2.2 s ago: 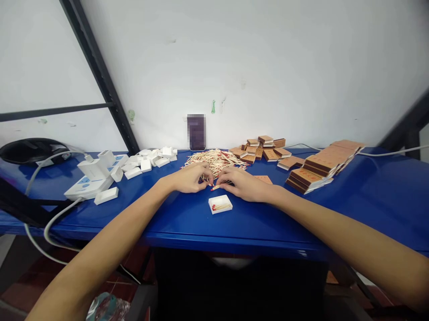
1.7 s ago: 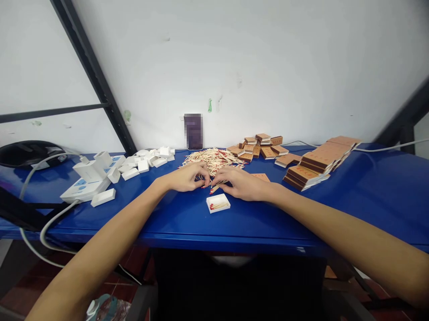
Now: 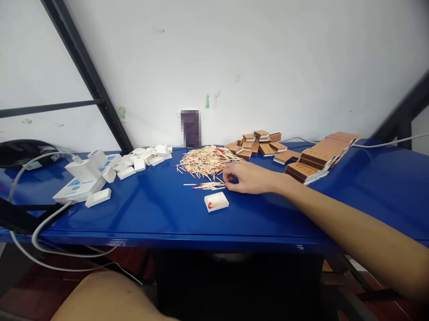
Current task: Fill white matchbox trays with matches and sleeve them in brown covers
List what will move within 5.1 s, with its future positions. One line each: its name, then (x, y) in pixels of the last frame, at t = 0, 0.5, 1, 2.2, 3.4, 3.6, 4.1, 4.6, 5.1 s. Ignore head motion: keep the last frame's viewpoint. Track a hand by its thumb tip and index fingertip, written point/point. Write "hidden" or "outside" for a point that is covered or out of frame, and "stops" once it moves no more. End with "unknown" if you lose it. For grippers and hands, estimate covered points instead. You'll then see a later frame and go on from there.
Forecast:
right hand: (230, 184)/(231, 186) (218, 182)/(218, 185) (218, 184)/(218, 187) (227, 188)/(219, 191) (216, 189)/(216, 193) (213, 195)/(209, 194) (225, 189)/(224, 193) (219, 189)/(219, 193) (211, 193)/(212, 195)

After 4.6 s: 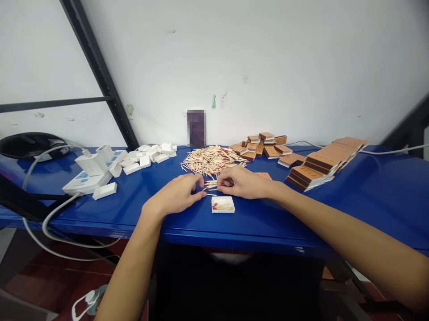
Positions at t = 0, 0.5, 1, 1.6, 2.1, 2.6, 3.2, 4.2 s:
right hand: (221, 189)/(221, 192) (213, 192)/(214, 194) (220, 188)/(217, 190) (219, 186)/(215, 191) (221, 186)/(215, 191) (225, 175)/(221, 180) (233, 185)/(235, 186) (233, 186)/(229, 189)

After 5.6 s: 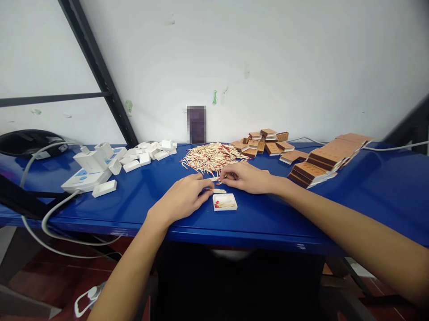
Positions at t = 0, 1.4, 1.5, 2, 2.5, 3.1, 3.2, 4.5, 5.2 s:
left hand: (212, 190)/(214, 192) (212, 191)/(213, 190) (212, 191)/(213, 191) (212, 190)/(212, 191) (211, 190)/(213, 192) (211, 190)/(217, 185) (212, 189)/(216, 186) (211, 188)/(215, 182) (211, 189)/(213, 186)

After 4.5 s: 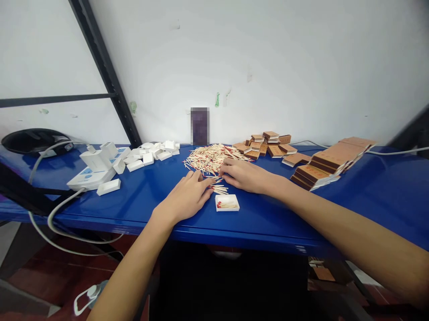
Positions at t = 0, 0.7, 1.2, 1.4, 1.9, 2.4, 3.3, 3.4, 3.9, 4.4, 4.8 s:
left hand: (213, 189)/(217, 183) (213, 189)/(215, 187) (213, 189)/(214, 189) (211, 190)/(214, 187) (228, 212)/(227, 194) (205, 188)/(213, 184) (206, 191)/(211, 191) (207, 192)/(212, 192) (211, 192)/(214, 194) stops
right hand: (223, 176)/(222, 179) (227, 180)/(231, 184) (226, 179)/(230, 183) (231, 181)/(229, 184) (226, 182)/(228, 184) (238, 184)/(231, 183) (223, 191)/(217, 185) (223, 189)/(220, 187) (221, 189)/(223, 192) (222, 184)/(223, 188) (225, 185)/(222, 188)

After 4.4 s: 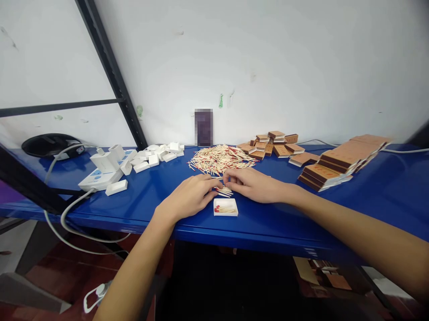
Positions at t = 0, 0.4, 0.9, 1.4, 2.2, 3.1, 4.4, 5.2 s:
right hand: (227, 184)/(228, 188) (230, 185)/(227, 188) (228, 185)/(227, 188) (229, 186)/(227, 188) (227, 189)/(227, 189) (228, 187)/(226, 187) (233, 191)/(230, 189) (220, 196)/(223, 193)

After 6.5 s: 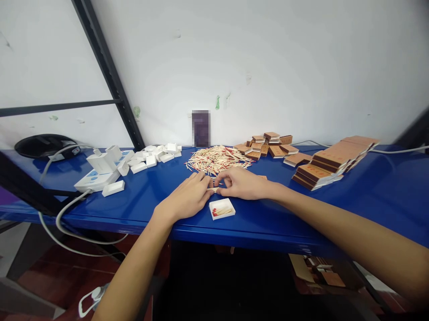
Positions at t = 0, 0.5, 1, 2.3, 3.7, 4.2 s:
small bunch of red-tipped matches: (214, 189) (214, 188) (215, 188) (212, 188) (214, 187) (220, 204)
left hand: (214, 190)/(211, 194) (214, 189)/(208, 195) (216, 188)/(209, 194) (212, 189)/(208, 192) (213, 189)/(208, 193) (223, 205)/(215, 213)
right hand: (219, 192)/(216, 190) (218, 191)/(217, 191) (217, 190)/(215, 189) (218, 188)/(213, 190) (222, 189)/(219, 191) (227, 208)/(226, 208)

